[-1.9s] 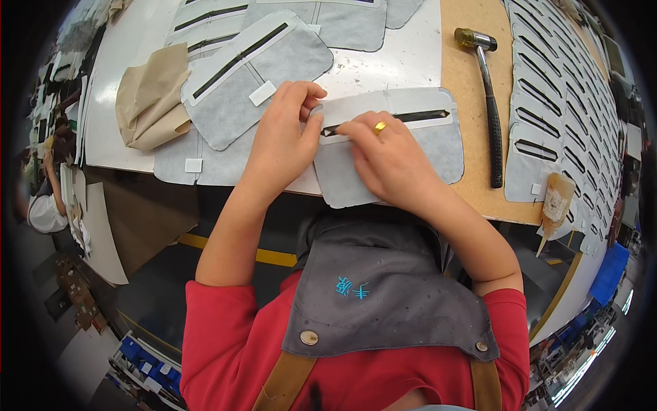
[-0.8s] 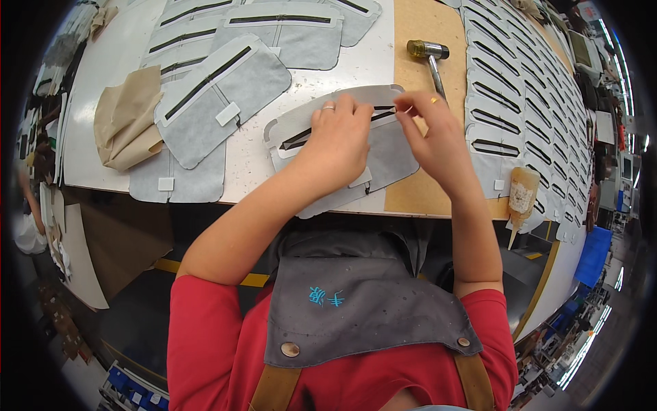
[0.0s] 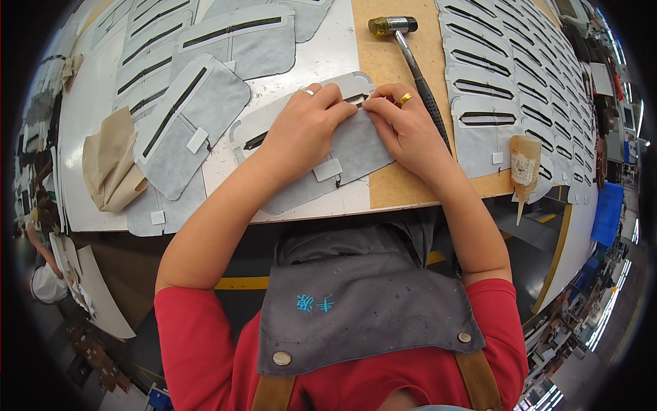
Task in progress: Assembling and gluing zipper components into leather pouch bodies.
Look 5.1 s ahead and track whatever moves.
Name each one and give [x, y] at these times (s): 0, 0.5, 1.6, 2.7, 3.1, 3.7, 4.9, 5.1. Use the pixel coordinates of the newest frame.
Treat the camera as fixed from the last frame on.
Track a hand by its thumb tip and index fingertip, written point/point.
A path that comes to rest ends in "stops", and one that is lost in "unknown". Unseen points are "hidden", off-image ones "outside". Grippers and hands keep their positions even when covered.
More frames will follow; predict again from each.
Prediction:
grey leather pouch panel with zipper slot: [313, 142] [312, 147] [310, 151] [317, 151] [313, 153] [308, 153] [322, 156] [322, 152]
mallet with yellow head and black handle: [419, 77] [419, 77] [419, 77] [419, 77] [419, 77] [419, 77] [392, 133] [369, 162]
left hand: [333, 121]/[351, 111] [316, 130]/[327, 117] [291, 152]/[304, 137] [289, 157]/[292, 142] [253, 185]/[258, 168] [251, 192]/[259, 172] [287, 144]/[291, 128] [282, 114]/[280, 97]
right hand: [373, 117]/[370, 110] [359, 125]/[349, 103] [336, 142]/[320, 135] [318, 150]/[305, 136] [326, 154]/[304, 144] [355, 127]/[343, 114] [399, 157]/[378, 105] [381, 172]/[347, 132]

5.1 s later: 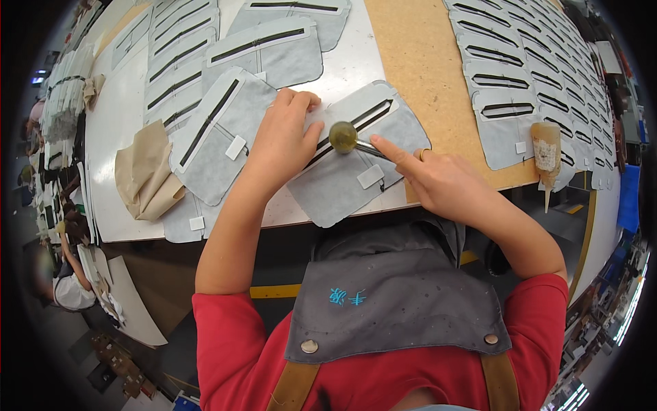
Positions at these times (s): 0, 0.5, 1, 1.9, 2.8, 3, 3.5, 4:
grey leather pouch panel with zipper slot: [356, 154] [318, 102] [319, 145] [318, 133] stops
mallet with yellow head and black handle: [402, 161] [442, 85] stops
left hand: [316, 121]/[313, 104] [307, 145]/[309, 144] [349, 178]/[352, 165] [353, 149]/[369, 132] [324, 166]/[328, 149] [321, 170]/[326, 154] [317, 174]/[328, 160] [317, 181]/[330, 158]
right hand: [414, 170]/[380, 134] [451, 92]/[446, 63] [387, 172]/[387, 154] [394, 138]/[386, 120] [358, 158]/[348, 142] [353, 157]/[342, 146] [354, 160]/[344, 155] [363, 163]/[348, 150]

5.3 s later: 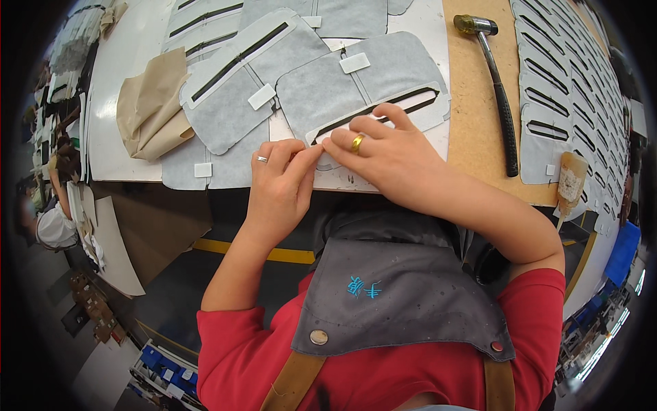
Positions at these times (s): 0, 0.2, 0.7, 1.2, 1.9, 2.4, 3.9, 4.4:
mallet with yellow head and black handle: [498, 83] [498, 83] [498, 83] [498, 83] [501, 82] [466, 153] [492, 75] [492, 75]
left hand: [310, 165]/[318, 148] [312, 164]/[319, 152] [349, 154]/[352, 133] [349, 152]/[351, 132] [354, 154]/[381, 130] [357, 160]/[380, 135] [359, 157]/[370, 150] [405, 124]/[418, 106]
right hand: [364, 158]/[341, 140] [391, 147]/[372, 129] [397, 136]/[389, 122] [393, 135]/[385, 134] [499, 99]/[504, 77] [466, 182]/[452, 140] [553, 114]/[564, 95] [588, 183]/[576, 170]

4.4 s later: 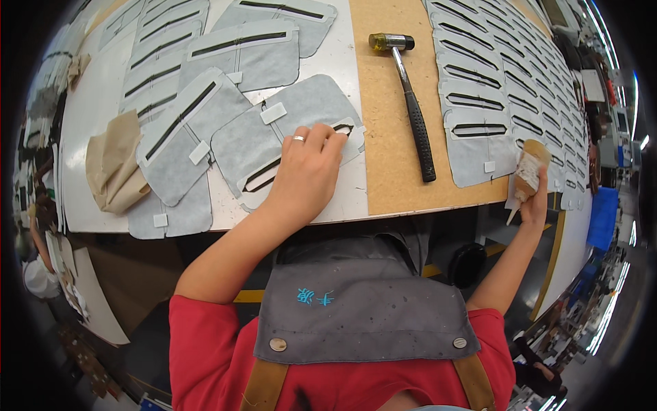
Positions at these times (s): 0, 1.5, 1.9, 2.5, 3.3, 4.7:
grey leather pouch panel with zipper slot: [287, 141] hidden [291, 141] [292, 141] [294, 142] [289, 187]
translucent glue squeeze bottle: [529, 172] [446, 113] [447, 116] [452, 95] [431, 103] [445, 118]
right hand: [541, 167]/[527, 159] [454, 129]/[451, 97] [447, 135]/[454, 99] [480, 108]/[452, 85] [411, 137]/[452, 79] [475, 133]/[438, 110]

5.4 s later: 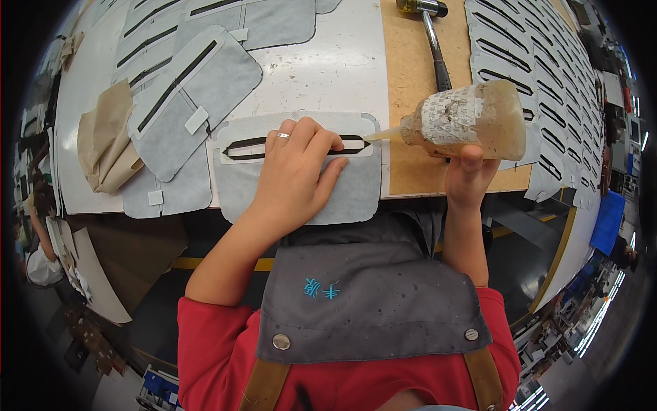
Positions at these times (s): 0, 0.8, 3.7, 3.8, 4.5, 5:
grey leather pouch panel with zipper slot: [298, 167] [297, 167] outside outside stops
grey leather pouch panel with zipper slot: [326, 5] [326, 5] [326, 5] [326, 5] outside hidden
translucent glue squeeze bottle: [464, 121] [489, 131] [540, 158] stops
left hand: [336, 161]/[334, 148] [334, 162]/[336, 149] [376, 83]/[385, 57] [375, 83]/[384, 57] [328, 48]/[318, 23] [418, 227]/[448, 227]
right hand: [469, 154]/[480, 107] [522, 155]/[482, 115] outside outside outside outside

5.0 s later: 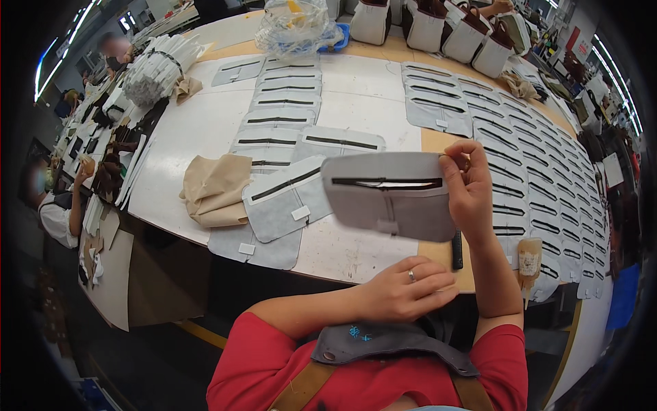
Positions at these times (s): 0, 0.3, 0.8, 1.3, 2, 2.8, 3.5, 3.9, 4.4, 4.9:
grey leather pouch panel with zipper slot: [392, 195] [366, 233] [365, 241] [364, 240] [370, 243] [373, 245] [371, 246] [372, 239] [369, 238] [365, 235]
left hand: [432, 296]/[451, 290] [393, 248]/[401, 226] [391, 243]/[398, 225] [393, 243]/[402, 224] [327, 223]/[327, 211] [322, 220]/[324, 215] [323, 218]/[320, 208] [324, 217]/[320, 208] [395, 230]/[403, 215] [392, 226]/[403, 209]
right hand: [441, 158]/[444, 151] [406, 205]/[404, 193] [405, 221]/[400, 202] [411, 233]/[414, 230] [353, 256]/[341, 239] [347, 254]/[331, 233] [348, 249]/[327, 233] [362, 242]/[336, 230] [416, 212]/[413, 209] [411, 228]/[408, 216]

